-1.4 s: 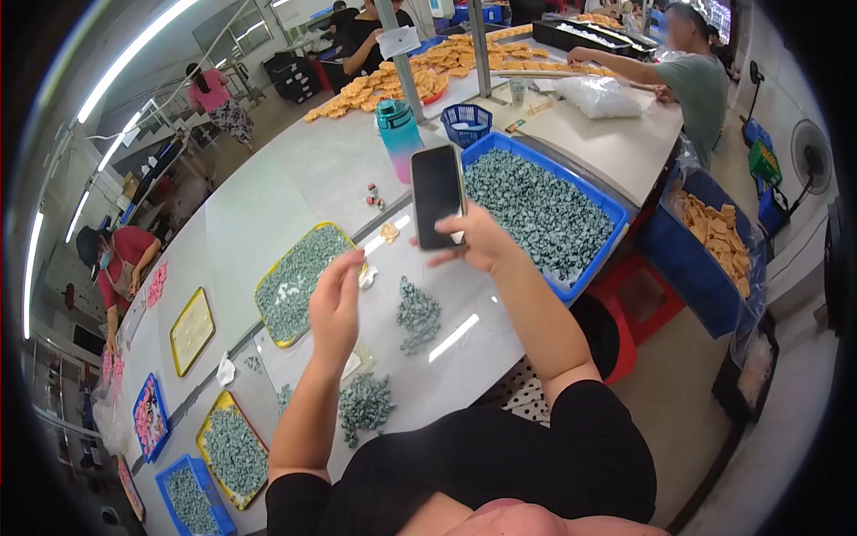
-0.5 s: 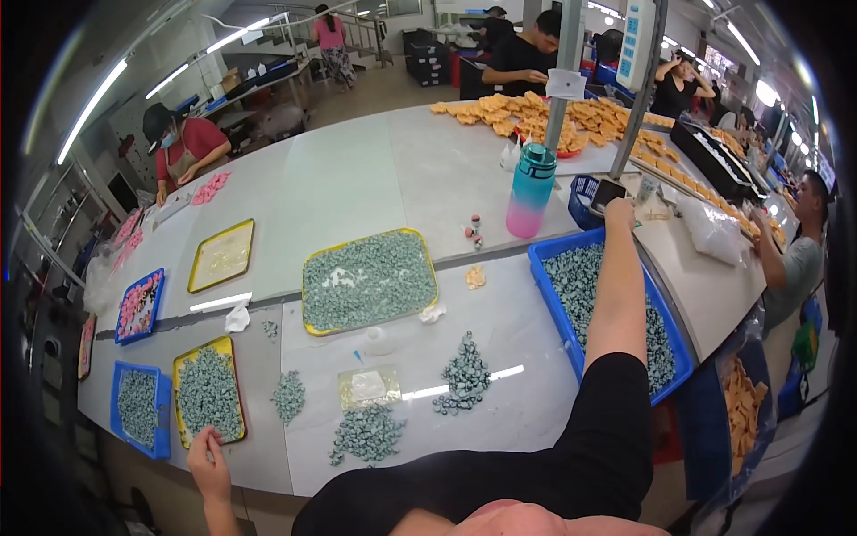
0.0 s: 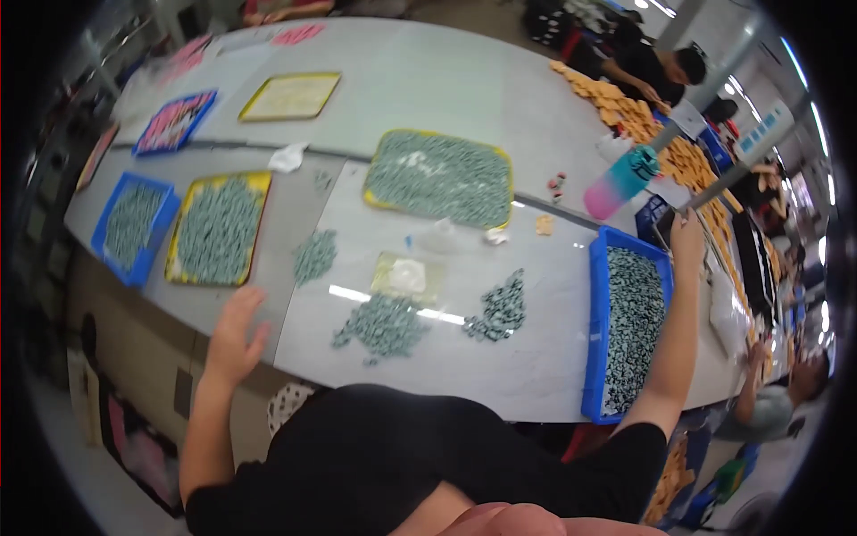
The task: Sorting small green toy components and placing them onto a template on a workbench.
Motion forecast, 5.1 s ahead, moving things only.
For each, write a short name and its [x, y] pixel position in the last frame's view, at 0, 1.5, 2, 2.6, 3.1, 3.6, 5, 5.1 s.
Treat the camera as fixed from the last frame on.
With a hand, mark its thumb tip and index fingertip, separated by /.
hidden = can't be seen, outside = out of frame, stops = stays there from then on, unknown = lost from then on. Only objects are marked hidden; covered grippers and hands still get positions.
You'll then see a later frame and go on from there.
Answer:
black smartphone: [668, 225] [649, 210] stops
handful of small green toy pieces: hidden hidden [299, 194] [260, 178] [327, 198] [342, 200] [329, 206] [330, 206]
small green and black toy piece: hidden hidden hidden [361, 224] [390, 216] [397, 210] [371, 200] [372, 201]
left hand: [264, 327]/[260, 295] [315, 199]/[319, 184] [330, 209]/[330, 206] [269, 160]/[269, 163] [336, 190]/[337, 194] [350, 186]/[362, 190] [341, 195]/[346, 201] [343, 196]/[349, 201]
right hand: [679, 214]/[688, 209] [415, 252]/[410, 236] [429, 252]/[426, 243] [369, 227]/[372, 219] [397, 223]/[396, 215] [405, 223]/[401, 209] [376, 200]/[374, 205] [376, 201]/[373, 205]

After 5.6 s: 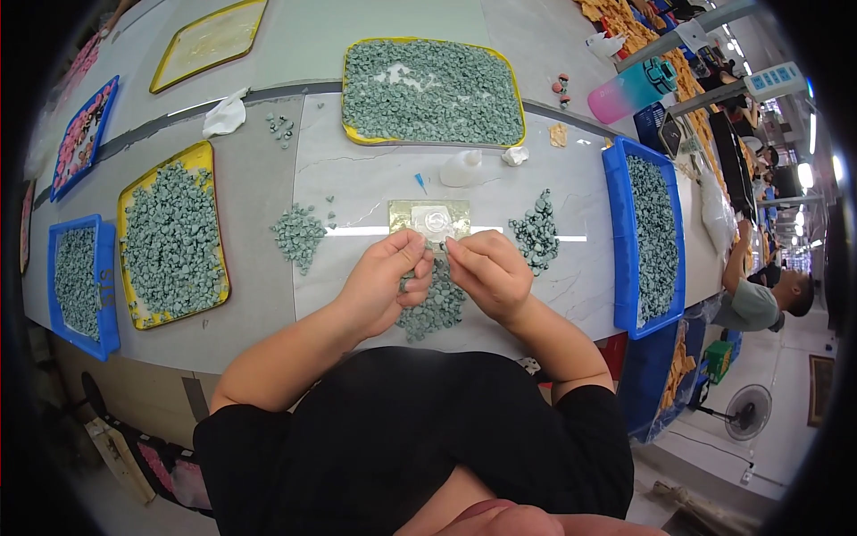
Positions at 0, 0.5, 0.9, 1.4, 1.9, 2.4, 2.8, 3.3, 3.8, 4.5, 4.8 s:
handful of small green toy pieces: [406, 272] [400, 276] [396, 279] [390, 283] [388, 293] [387, 302] [391, 303] [383, 275] [378, 271] [381, 277] [382, 280]
small green and black toy piece: [443, 247] [435, 255] [424, 261] [424, 269] [437, 274] hidden hidden hidden hidden hidden hidden
small green and black toy piece: hidden hidden hidden hidden hidden [470, 234] [448, 238] [454, 233] [434, 239] [438, 253] [425, 266]
left hand: [420, 237]/[422, 253] [421, 245]/[409, 279] [414, 248]/[408, 282] [414, 263]/[416, 287] [440, 276]/[423, 303] [415, 281]/[425, 289] [411, 263]/[428, 274] [403, 249]/[419, 239] [401, 244]/[410, 240] [412, 259]/[419, 274] [412, 262]/[417, 276]
right hand: [452, 259]/[454, 242] [446, 271]/[444, 259] [434, 274]/[433, 265] [431, 281]/[431, 273] [504, 232]/[499, 218] [483, 239]/[479, 228] [459, 242]/[461, 233] [463, 245]/[462, 235] [453, 258]/[444, 241] [445, 263]/[448, 256] [437, 278]/[436, 267]

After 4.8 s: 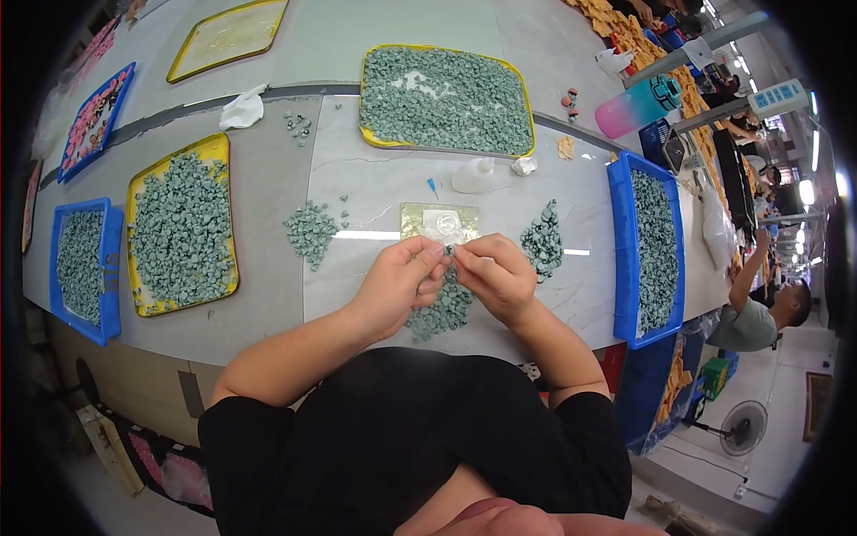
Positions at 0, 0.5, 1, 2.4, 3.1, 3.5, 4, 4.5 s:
handful of small green toy pieces: [410, 262] [412, 266] [427, 274] [376, 294] [426, 241] [415, 246] [429, 248] [425, 258]
small green and black toy piece: [450, 251] [448, 255] [465, 274] hidden hidden hidden hidden hidden
small green and black toy piece: hidden hidden hidden [409, 284] [488, 229] [473, 228] [485, 229] [475, 244]
left hand: [438, 247]/[442, 261] [439, 256]/[438, 265] [456, 269]/[447, 283] [405, 291]/[408, 280] [454, 234]/[457, 228] [446, 238]/[447, 236] [457, 245]/[459, 240] [455, 238]/[453, 260]
right hand: [460, 263]/[461, 252] [455, 268]/[457, 255] [519, 234]/[514, 222] [423, 297]/[415, 278] [504, 250]/[494, 229] [491, 252]/[479, 226] [494, 239]/[486, 237] [484, 258]/[485, 243]

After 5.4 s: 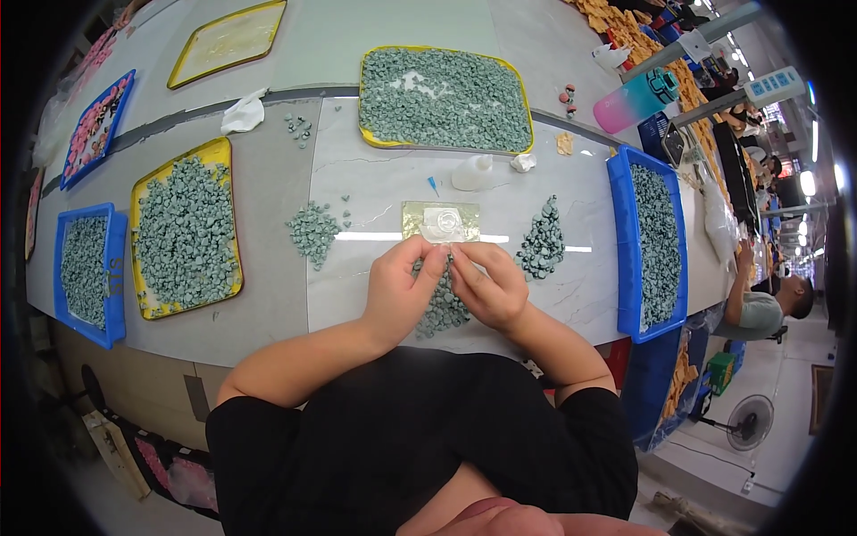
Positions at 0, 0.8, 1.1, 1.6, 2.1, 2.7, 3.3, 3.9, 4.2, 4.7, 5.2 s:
handful of small green toy pieces: [416, 267] [416, 279] [415, 284] hidden hidden hidden [393, 233] [410, 237] hidden hidden hidden
small green and black toy piece: hidden hidden hidden [471, 250] [406, 296] [445, 255] [459, 221] [469, 230] [462, 239] [454, 247] [453, 256]
left hand: [443, 250]/[438, 262] [459, 265]/[455, 278] [443, 251]/[451, 254] [448, 268]/[459, 275] [400, 292]/[413, 301] [414, 259]/[430, 260] [419, 216]/[427, 219] [433, 225]/[436, 232] [444, 233]/[440, 254] [447, 235]/[433, 262] [448, 241]/[441, 271]
right hand: [456, 264]/[456, 249] [529, 257]/[526, 244] [522, 270]/[520, 258] [486, 259]/[481, 244] [408, 305]/[412, 291] [456, 269]/[452, 259] [476, 240]/[467, 224] [475, 238]/[474, 236] [468, 249]/[472, 238] [462, 264]/[464, 252] [459, 266]/[461, 258]

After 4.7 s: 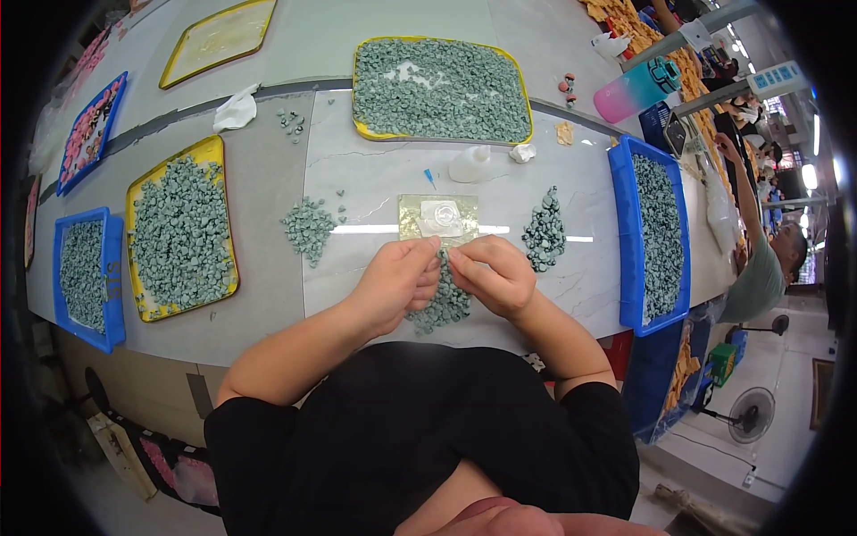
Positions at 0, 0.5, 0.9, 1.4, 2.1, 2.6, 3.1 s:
small green and black toy piece: hidden hidden hidden hidden [452, 254] [456, 225] [444, 223]
left hand: [437, 236]/[423, 266] [438, 244]/[431, 275] [447, 247]/[433, 267] [450, 252]/[450, 270] [443, 257]/[456, 267] [433, 247]/[447, 251] [425, 248]/[434, 248]
right hand: [454, 267]/[455, 255] [451, 269]/[453, 262] [458, 267]/[458, 255] [532, 257]/[528, 242] [464, 264]/[461, 249] [470, 243]/[464, 226] [460, 243]/[451, 226]

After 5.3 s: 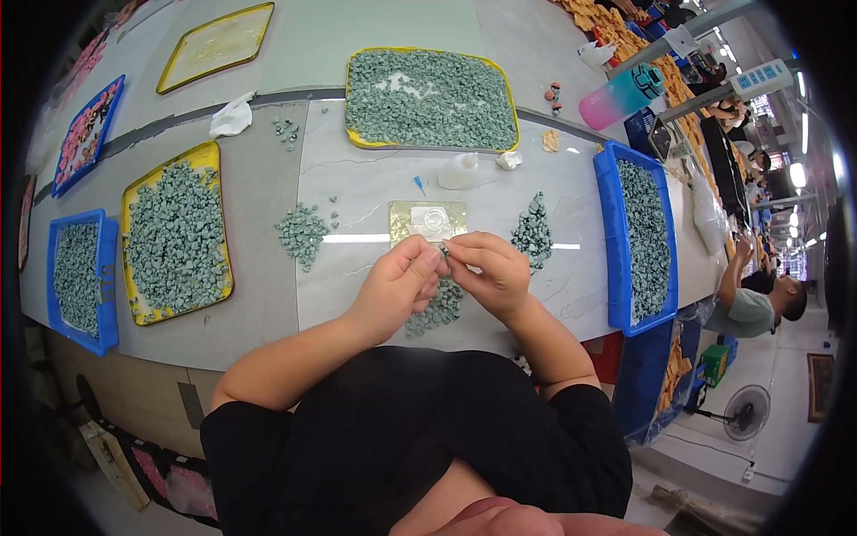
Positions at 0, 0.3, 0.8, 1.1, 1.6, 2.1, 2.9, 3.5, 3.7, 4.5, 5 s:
handful of small green toy pieces: hidden hidden hidden [436, 291] [434, 294] [432, 265] [432, 274] [440, 285] [429, 279] [387, 257] [384, 255]
small green and black toy piece: [443, 249] [445, 255] [467, 250] [470, 247] [466, 248] [463, 250] hidden hidden hidden hidden hidden
small green and black toy piece: hidden hidden hidden hidden hidden hidden hidden [454, 263] [448, 253] [439, 234] [434, 231]
left hand: [433, 249]/[436, 271] [436, 255]/[437, 274] [452, 246]/[455, 269] [456, 245]/[456, 265] [452, 246]/[455, 268] [455, 255]/[457, 270] [449, 257]/[460, 258] [450, 262]/[463, 269] [438, 256]/[452, 264] [415, 250]/[424, 241] [411, 246]/[415, 246]
right hand: [450, 259]/[453, 244] [447, 266]/[452, 255] [471, 260]/[477, 248] [481, 254]/[482, 242] [476, 254]/[474, 239] [472, 256]/[469, 240] [531, 272]/[524, 262] [470, 267]/[463, 252] [454, 263]/[453, 247] [456, 252]/[447, 237] [450, 246]/[443, 232]

